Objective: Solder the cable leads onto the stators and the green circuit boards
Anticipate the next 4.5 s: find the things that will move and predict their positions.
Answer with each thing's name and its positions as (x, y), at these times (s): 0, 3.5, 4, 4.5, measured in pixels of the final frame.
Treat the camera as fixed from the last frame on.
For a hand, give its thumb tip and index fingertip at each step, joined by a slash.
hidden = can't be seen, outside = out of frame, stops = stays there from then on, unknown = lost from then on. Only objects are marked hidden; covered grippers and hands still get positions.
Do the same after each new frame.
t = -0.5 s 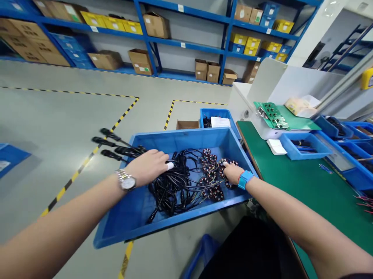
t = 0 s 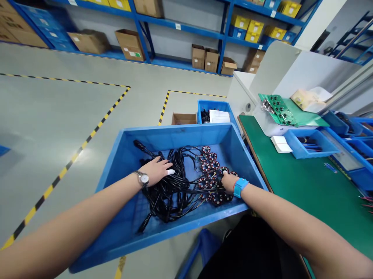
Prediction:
right hand: (222, 188)/(223, 182) outside unknown

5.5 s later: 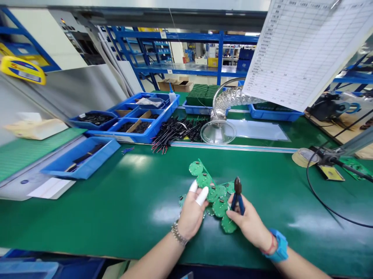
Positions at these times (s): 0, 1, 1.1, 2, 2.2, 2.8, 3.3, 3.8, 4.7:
blue-handled cutters: (238, 197) (235, 194) (234, 195) (292, 181) (282, 178) (237, 199) (242, 199) (287, 185) (341, 231)
strip of round green circuit boards: (211, 194) (214, 198) (212, 204) (193, 176) stops
strip of round green circuit boards: (221, 191) (221, 191) (221, 191) (211, 199) (213, 197) (210, 212) (214, 221) (196, 201) (210, 210)
strip of round green circuit boards: hidden hidden hidden (213, 208) (213, 204) (200, 213) (203, 219) (185, 199) (211, 211)
thin green board edge strip: hidden (219, 195) (216, 211) (271, 190) (271, 190) (271, 190) (271, 190) (271, 190) (270, 181)
thin green board edge strip: hidden hidden hidden (209, 188) (210, 187) (222, 205) (232, 213) (276, 194) (263, 182)
left hand: (204, 185)/(203, 176) (216, 189)/(220, 179) (216, 190)/(222, 183) (189, 213)/(184, 197) (191, 203)/(185, 194) (211, 178)/(211, 165) (209, 173)/(212, 158) (204, 169)/(206, 161) (229, 190)/(231, 183)
right hand: (228, 210)/(231, 203) (236, 208)/(234, 191) (235, 214)/(231, 194) (289, 188)/(294, 179) (276, 187)/(280, 174) (237, 212)/(229, 191) (246, 210)/(234, 193) (285, 188)/(285, 179) (266, 189)/(270, 187)

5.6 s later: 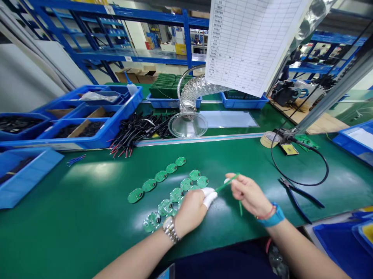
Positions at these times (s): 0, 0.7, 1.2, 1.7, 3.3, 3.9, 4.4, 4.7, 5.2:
strip of round green circuit boards: (177, 197) (193, 194) (206, 191) (200, 175) (197, 163) stops
strip of round green circuit boards: (182, 204) (202, 198) (217, 193) (211, 176) (197, 162) stops
bunch of short black cables: (159, 128) hidden hidden hidden hidden (166, 123) (164, 122) (114, 121) (127, 180)
right hand: (233, 179)/(227, 178) (288, 250)/(290, 247) (235, 215)/(228, 203) (203, 183)/(207, 190) (201, 165)/(202, 171) (204, 172)/(204, 177) unknown

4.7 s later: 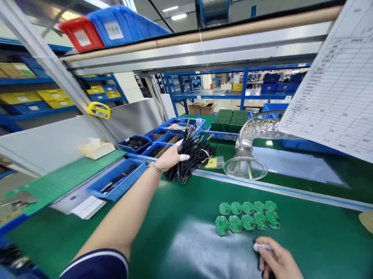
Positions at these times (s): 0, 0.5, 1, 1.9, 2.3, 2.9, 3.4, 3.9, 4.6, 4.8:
bunch of short black cables: (184, 157) (176, 211) (174, 207) (174, 207) (174, 207) (174, 207) (174, 207) (174, 207) (163, 201) (150, 224)
large bundle of black cables with red leads: (201, 155) (201, 155) (198, 155) (230, 273) outside outside outside outside outside outside
small bunch of black cables with red leads: hidden hidden hidden (225, 244) outside (210, 275) (173, 242) (168, 180) (164, 191) (164, 191)
white tie strip: (206, 154) (206, 154) (205, 154) outside outside outside outside outside outside outside
left hand: (191, 157)/(190, 142) (180, 211)/(188, 184) (194, 169)/(187, 155) (186, 237)/(211, 206) outside/(214, 265) outside (203, 234)/(200, 207) (177, 183)/(174, 167) (178, 216)/(178, 188) outside
right hand: (258, 245)/(254, 246) (258, 249)/(255, 245) (258, 250)/(253, 250) outside/(330, 257) outside/(234, 245) (226, 269)/(222, 237) outside/(206, 224) outside outside outside

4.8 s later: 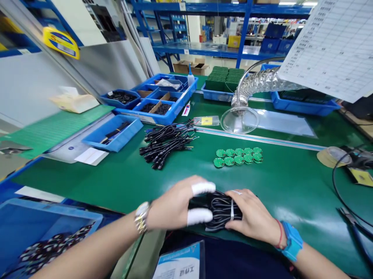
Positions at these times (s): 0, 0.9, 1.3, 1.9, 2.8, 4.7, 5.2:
large bundle of black cables with red leads: (219, 211) (215, 187) (214, 182) (212, 182) (209, 177) hidden hidden
white tie strip: (232, 209) (224, 190) (226, 183) (229, 185) hidden (297, 275) hidden
left hand: (207, 215)/(217, 190) (216, 164)/(216, 170) (210, 161)/(212, 168) (206, 164)/(208, 169) (175, 151)/(180, 156) unknown
right hand: (227, 225)/(224, 195) (226, 196)/(231, 197) (231, 202)/(231, 204) (231, 191)/(226, 190) unknown

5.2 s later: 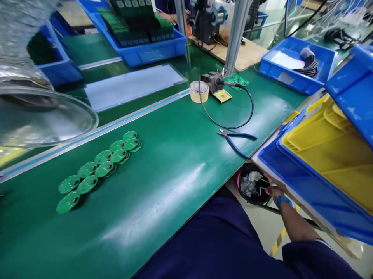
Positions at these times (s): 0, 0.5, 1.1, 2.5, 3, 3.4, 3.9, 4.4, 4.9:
strip of round green circuit boards: (104, 168) (104, 168) (102, 157) (133, 218) (138, 210) stops
soldering iron: (224, 83) (224, 83) (224, 83) (228, 97) (184, 136) (152, 189) (150, 182) stops

